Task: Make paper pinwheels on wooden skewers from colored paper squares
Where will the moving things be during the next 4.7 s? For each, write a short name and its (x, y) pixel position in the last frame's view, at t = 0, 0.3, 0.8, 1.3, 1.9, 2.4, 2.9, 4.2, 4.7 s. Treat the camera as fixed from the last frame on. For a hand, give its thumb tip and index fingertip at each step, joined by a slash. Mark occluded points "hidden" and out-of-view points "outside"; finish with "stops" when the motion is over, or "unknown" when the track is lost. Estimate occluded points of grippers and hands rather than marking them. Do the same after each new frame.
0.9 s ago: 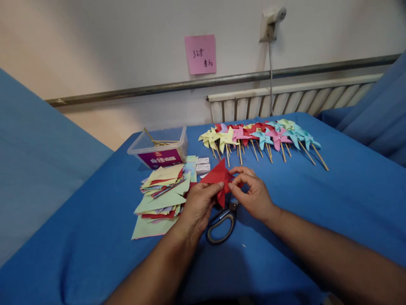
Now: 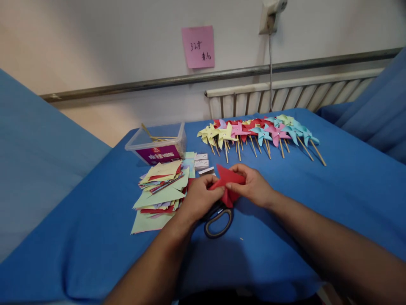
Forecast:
red paper pinwheel: (227, 184) (227, 177) (226, 180) (216, 176) (222, 177) stops
left hand: (227, 189)/(223, 187) (227, 180)/(224, 180) (226, 182)/(226, 183) (215, 175)/(216, 173) (223, 180)/(223, 179) stops
right hand: (226, 186)/(228, 177) (230, 174)/(234, 169) (228, 177)/(230, 171) (224, 193)/(218, 185) (229, 181)/(231, 186) stops

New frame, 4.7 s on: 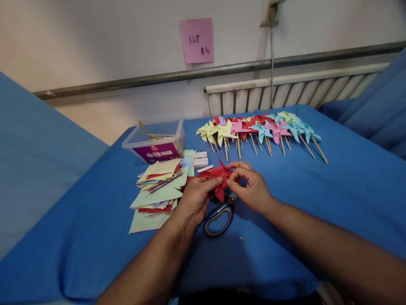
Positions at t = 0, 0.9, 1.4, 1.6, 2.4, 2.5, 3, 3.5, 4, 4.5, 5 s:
red paper pinwheel: (221, 176) (221, 177) (220, 178) (220, 179) (227, 183) (226, 178) (224, 178) (213, 176) (219, 175) stops
left hand: (226, 180)/(225, 177) (225, 178)/(225, 176) (226, 180)/(226, 179) (225, 181)/(225, 181) (227, 185)/(220, 185) (224, 179)/(220, 175) (226, 179)/(226, 175) (211, 173)/(210, 169) (221, 177)/(221, 174) stops
right hand: (229, 181)/(232, 186) (230, 181)/(232, 187) (228, 182)/(230, 187) (227, 181)/(230, 184) (225, 183)/(228, 171) (227, 176)/(231, 167) (224, 176)/(230, 168) (225, 192)/(217, 183) (225, 182)/(228, 186) stops

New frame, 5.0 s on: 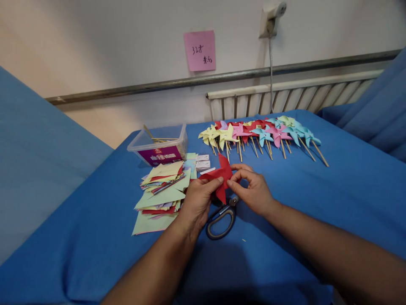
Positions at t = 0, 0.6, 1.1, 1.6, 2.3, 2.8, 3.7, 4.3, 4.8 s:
red paper pinwheel: (223, 176) (224, 178) (228, 179) (211, 150) (200, 151) (199, 150) (202, 152) (203, 151) (206, 152)
left hand: (225, 179)/(225, 177) (226, 180)/(225, 181) (232, 183)/(224, 185) (212, 150)/(206, 155) (203, 152)/(198, 157) (200, 152)/(196, 155) (204, 152)/(198, 157) (204, 152)/(199, 156) (208, 152)/(202, 157)
right hand: (229, 182)/(231, 187) (230, 179)/(235, 175) (228, 179)/(232, 171) (248, 153)/(247, 156) (217, 188)/(208, 183) (211, 179)/(209, 178) (212, 181)/(211, 176) (212, 180)/(209, 177) (235, 175)/(235, 178)

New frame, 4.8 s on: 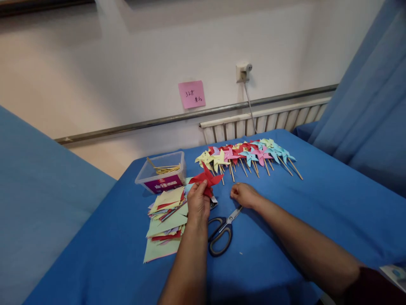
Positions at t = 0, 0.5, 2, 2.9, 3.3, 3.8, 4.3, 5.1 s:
red paper pinwheel: (206, 180) (211, 180) (225, 183) (226, 184) (227, 184) stops
left hand: (208, 180)/(203, 184) (211, 182)/(207, 185) (228, 187)/(225, 191) (228, 188)/(225, 190) (229, 190)/(227, 188) (229, 188)/(227, 188) (229, 189)/(227, 190) (228, 187)/(224, 185)
right hand: (232, 195)/(232, 197) (234, 193)/(234, 194) (229, 187)/(230, 188) (230, 186)/(232, 188) (230, 186)/(232, 188) (230, 186)/(233, 174) (229, 186)/(230, 185) (231, 185)/(232, 184)

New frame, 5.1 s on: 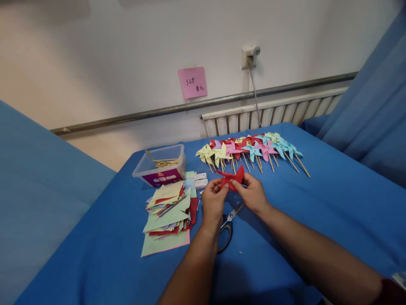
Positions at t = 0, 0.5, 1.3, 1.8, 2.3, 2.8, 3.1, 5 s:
red paper pinwheel: (230, 179) (227, 176) (220, 181) (225, 188) (228, 187) (229, 187) (231, 188) (225, 195)
left hand: (229, 184)/(224, 181) (234, 186)/(232, 179) (219, 181)/(221, 184) (226, 183)/(225, 188) (232, 187)/(231, 185) (230, 187)/(229, 187) (231, 190)/(230, 189) (238, 193)/(233, 197)
right hand: (232, 181)/(232, 180) (234, 182)/(232, 181) (226, 198)/(218, 184) (231, 182)/(231, 179) (230, 183)/(231, 184) (244, 173)/(242, 173) (250, 170)/(250, 170) (165, 145)/(163, 147)

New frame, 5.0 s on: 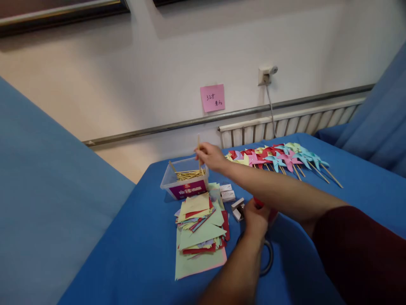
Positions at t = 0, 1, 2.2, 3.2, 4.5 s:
red paper pinwheel: (261, 204) (248, 189) stops
wooden skewer: (200, 155) (267, 212) stops
left hand: (276, 201)/(269, 206) (251, 191)/(247, 192) (256, 192)/(249, 192) stops
right hand: (199, 152)/(196, 154) (260, 199)/(257, 200) (259, 198)/(260, 202) stops

